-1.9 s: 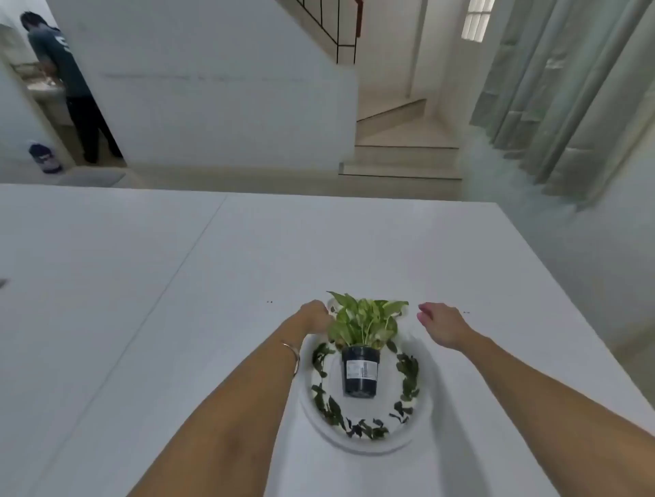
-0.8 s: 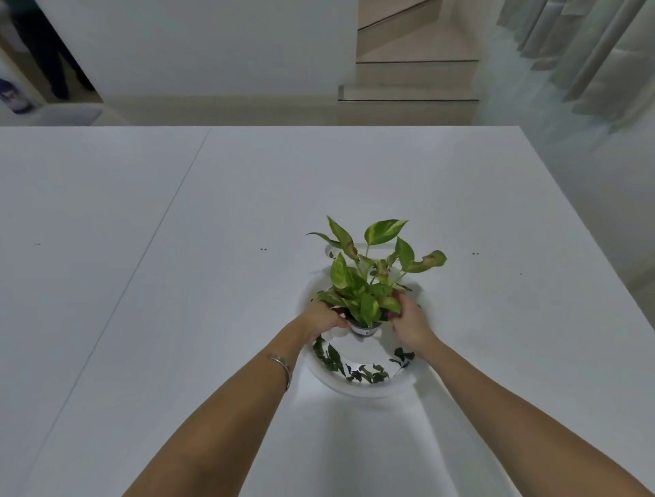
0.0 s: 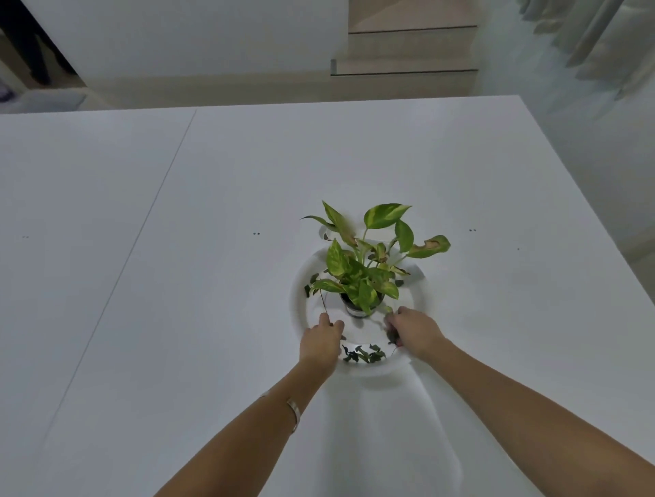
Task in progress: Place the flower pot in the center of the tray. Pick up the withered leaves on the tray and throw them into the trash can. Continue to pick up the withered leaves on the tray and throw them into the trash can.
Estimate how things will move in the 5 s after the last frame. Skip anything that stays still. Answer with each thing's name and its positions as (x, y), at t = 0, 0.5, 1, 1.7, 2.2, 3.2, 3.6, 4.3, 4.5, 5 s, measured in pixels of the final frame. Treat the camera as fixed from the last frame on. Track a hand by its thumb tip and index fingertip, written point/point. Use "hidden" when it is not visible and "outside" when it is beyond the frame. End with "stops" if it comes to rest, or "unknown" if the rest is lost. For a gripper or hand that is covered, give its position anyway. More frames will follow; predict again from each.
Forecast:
bunch of withered leaves: (334, 333) (332, 362) outside outside outside hidden hidden hidden hidden hidden
bunch of withered leaves: (393, 333) (400, 371) outside outside outside hidden hidden hidden hidden hidden
left hand: (331, 344)/(333, 330) (335, 339)/(329, 332) (233, 415)/(229, 405) outside outside outside (52, 468)/(64, 445) (305, 311)/(311, 304) (318, 293)/(328, 285) (332, 290)/(335, 287)
right hand: (400, 331)/(395, 324) (389, 331)/(394, 326) (296, 375)/(297, 366) outside outside outside (165, 433)/(165, 418) (416, 319)/(409, 312) (407, 297)/(397, 294) (390, 294)/(385, 282)

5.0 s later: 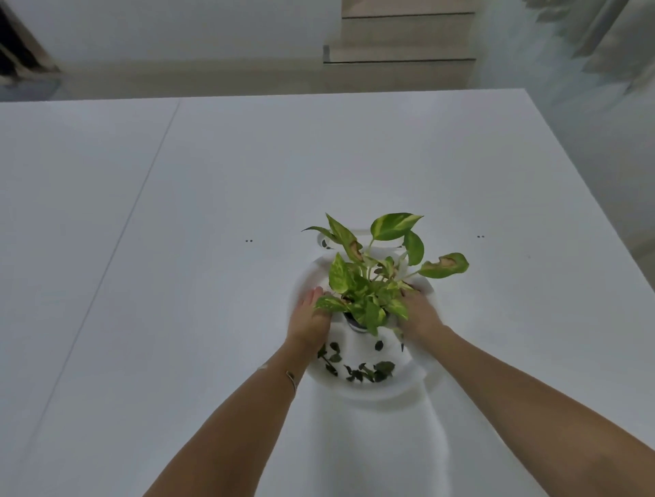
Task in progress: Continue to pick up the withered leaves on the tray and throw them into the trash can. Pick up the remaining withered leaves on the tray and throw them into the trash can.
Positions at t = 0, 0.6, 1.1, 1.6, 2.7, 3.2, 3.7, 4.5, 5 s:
bunch of withered leaves: (332, 359) (332, 359) (345, 372) (343, 350) outside outside outside hidden hidden
bunch of withered leaves: (380, 371) (380, 371) (366, 373) (375, 359) (151, 462) outside outside hidden hidden
left hand: (333, 307)/(335, 301) (314, 357)/(322, 339) (340, 373)/(335, 355) (332, 361)/(338, 362) outside outside outside outside (94, 483)/(110, 459)
right hand: (396, 310)/(389, 296) (391, 365)/(372, 348) (362, 384)/(376, 358) (392, 366)/(386, 371) (138, 495)/outside outside outside outside (256, 455)/(246, 453)

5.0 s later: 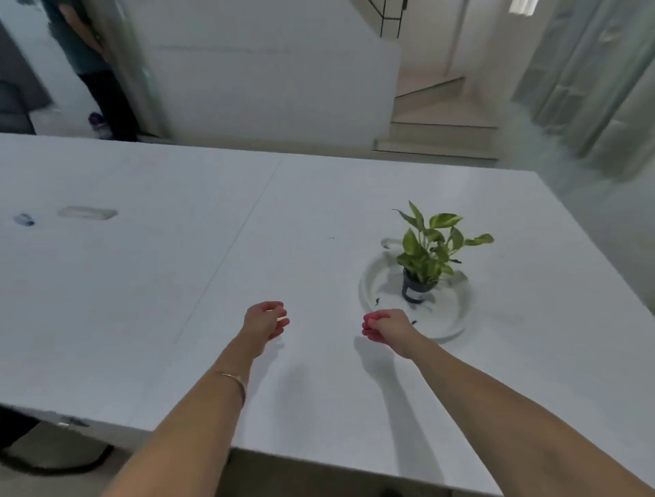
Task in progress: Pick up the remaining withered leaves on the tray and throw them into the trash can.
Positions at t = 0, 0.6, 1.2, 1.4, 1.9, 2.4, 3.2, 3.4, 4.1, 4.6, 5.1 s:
small withered leaf scraps: (378, 301) (378, 301) (378, 301) (378, 301) (415, 315) (415, 320) hidden hidden hidden hidden hidden
small withered leaf scraps: (427, 319) (427, 319) (427, 319) (427, 319) hidden hidden hidden hidden (407, 306) (263, 359) hidden
left hand: (282, 312)/(285, 308) (393, 296)/(398, 301) (409, 318)/(403, 312) (405, 310)/(409, 313) (408, 318)/(406, 314) (407, 314)/(405, 315) (410, 320)/(407, 315) (410, 310)/(405, 311) (359, 299)/(358, 304) (203, 384)/(200, 390) outside
right hand: (371, 327)/(365, 325) (456, 316)/(443, 317) (431, 324)/(428, 325) (436, 323)/(428, 325) (427, 324)/(422, 327) (441, 321)/(435, 323) (448, 320)/(439, 320) (446, 318)/(440, 319) (414, 306)/(406, 309) (276, 355)/(266, 360) outside

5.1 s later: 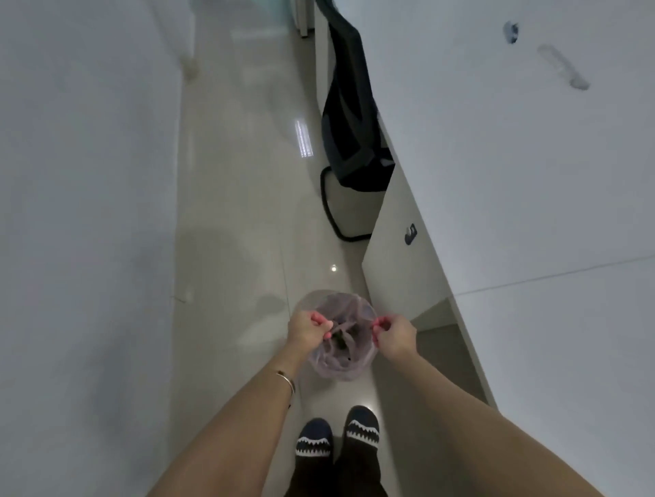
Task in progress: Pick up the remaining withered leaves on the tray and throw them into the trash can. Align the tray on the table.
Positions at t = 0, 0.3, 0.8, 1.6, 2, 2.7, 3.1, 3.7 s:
left hand: (327, 328)/(325, 328) (321, 330)/(323, 325) (327, 326)/(326, 319) (450, 280)/(449, 270) outside outside outside outside
right hand: (377, 331)/(370, 330) (362, 322)/(355, 322) (371, 322)/(365, 319) (543, 328)/(528, 311) outside outside outside outside

